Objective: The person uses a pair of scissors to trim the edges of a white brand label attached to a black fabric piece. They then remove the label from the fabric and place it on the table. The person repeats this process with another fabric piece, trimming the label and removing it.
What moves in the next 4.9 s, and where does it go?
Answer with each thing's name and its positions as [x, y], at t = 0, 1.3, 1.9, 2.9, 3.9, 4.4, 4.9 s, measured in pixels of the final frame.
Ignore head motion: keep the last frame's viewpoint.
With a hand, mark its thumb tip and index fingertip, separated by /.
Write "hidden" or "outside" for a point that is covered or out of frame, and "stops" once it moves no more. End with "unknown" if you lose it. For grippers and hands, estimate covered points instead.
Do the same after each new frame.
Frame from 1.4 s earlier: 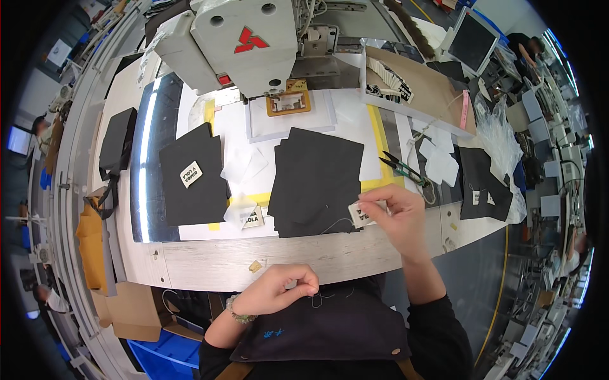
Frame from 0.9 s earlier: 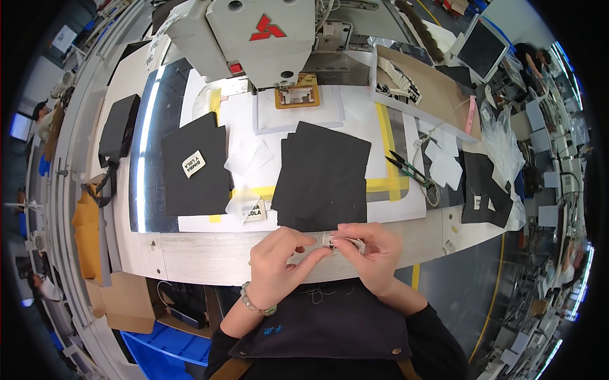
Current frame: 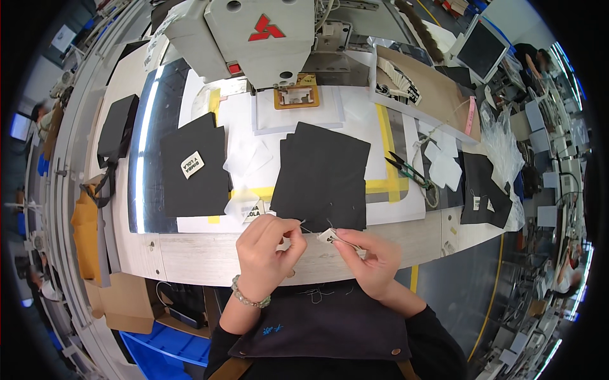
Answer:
white brand label: [332, 237] [345, 237] [330, 247] [330, 246] [339, 243] [341, 234] [343, 232]
left hand: [293, 230]/[294, 227] [324, 249]/[322, 246] [303, 249]/[303, 248] [310, 242]/[320, 226] [302, 260]/[300, 264] [327, 260]/[317, 253] [316, 261]/[317, 262]
right hand: [337, 245]/[339, 233] [348, 237]/[349, 219] [334, 255]/[330, 227] [331, 249]/[339, 241] [342, 237]/[348, 221] [347, 237]/[353, 214] [348, 231]/[350, 215]

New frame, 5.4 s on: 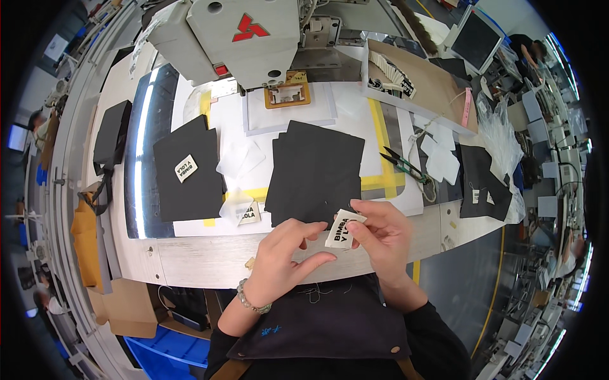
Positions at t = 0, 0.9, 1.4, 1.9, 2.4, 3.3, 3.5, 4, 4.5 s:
white brand label: [344, 230] [339, 227] [337, 230] [323, 260] [325, 281] [320, 245] [306, 258] [247, 213] [247, 213]
left hand: [335, 254]/[319, 244] [333, 248]/[332, 243] [335, 261]/[326, 253] [319, 293]/[302, 277] [326, 266]/[330, 258] [307, 259]/[298, 239] [298, 263]/[297, 242] [310, 224]/[309, 202] [321, 204]/[320, 201]
right hand: [349, 226]/[349, 204] [346, 226]/[351, 205] [343, 228]/[349, 202] [329, 260]/[335, 228] [328, 278]/[323, 223] [323, 252]/[327, 215] [307, 267]/[314, 239] [348, 208]/[344, 191] [342, 210]/[337, 190]

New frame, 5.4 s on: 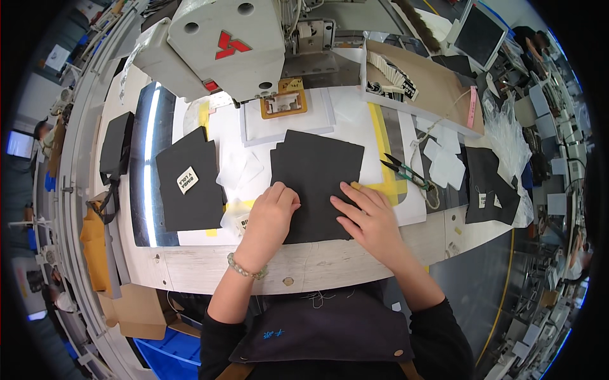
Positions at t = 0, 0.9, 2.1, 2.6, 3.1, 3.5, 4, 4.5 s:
black fabric piece with sewn-on label: [503, 196] [503, 196] [503, 196] [500, 196] [502, 200] [367, 242] [347, 247] [345, 244]
left hand: [295, 205]/[292, 202] [302, 211]/[300, 205] [315, 299]/[324, 288] [320, 293]/[327, 285] [347, 285]/[349, 239] [340, 267]/[340, 246] [323, 260]/[319, 235] [314, 260]/[310, 230]
right hand: [343, 220]/[337, 201] [341, 220]/[335, 201] [514, 211]/[520, 191] [510, 199]/[511, 192] [525, 191]/[522, 183] [414, 215]/[398, 197] [408, 215]/[388, 195] [405, 213]/[386, 194]

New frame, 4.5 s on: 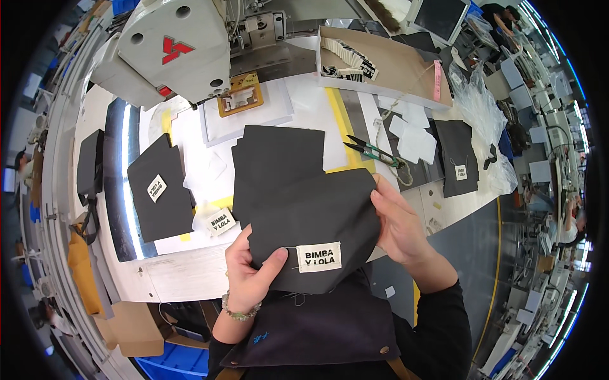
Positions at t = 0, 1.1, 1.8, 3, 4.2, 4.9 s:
black fabric piece with sewn-on label: [314, 232] [316, 228] [291, 216] [295, 213] [292, 208] [300, 245]
left hand: [284, 252]/[276, 222] [284, 252]/[254, 203] [240, 205]/[277, 181] [246, 225]/[270, 213] [282, 236]/[269, 198] [313, 283]/[320, 260]
right hand: [374, 192]/[352, 176] [380, 191]/[358, 169] [390, 174]/[344, 168] [302, 177]/[320, 174] [309, 179]/[319, 172] [334, 201]/[287, 204]

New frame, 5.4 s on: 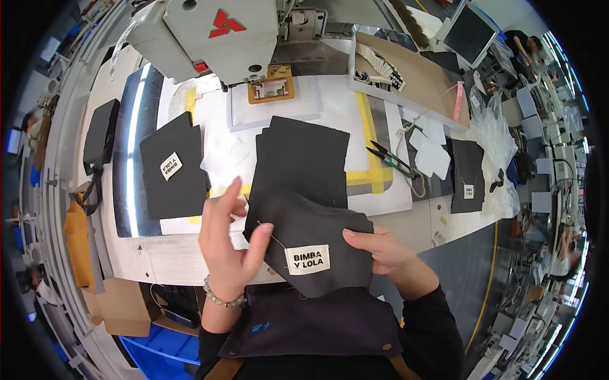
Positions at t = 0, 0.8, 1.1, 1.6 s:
left hand: [263, 222]/[237, 181] [268, 257]/[232, 195] [276, 260]/[233, 196] [279, 269]/[244, 207]
right hand: [341, 230]/[314, 225] [348, 220]/[317, 222] [351, 220]/[319, 223] [355, 209]/[319, 219]

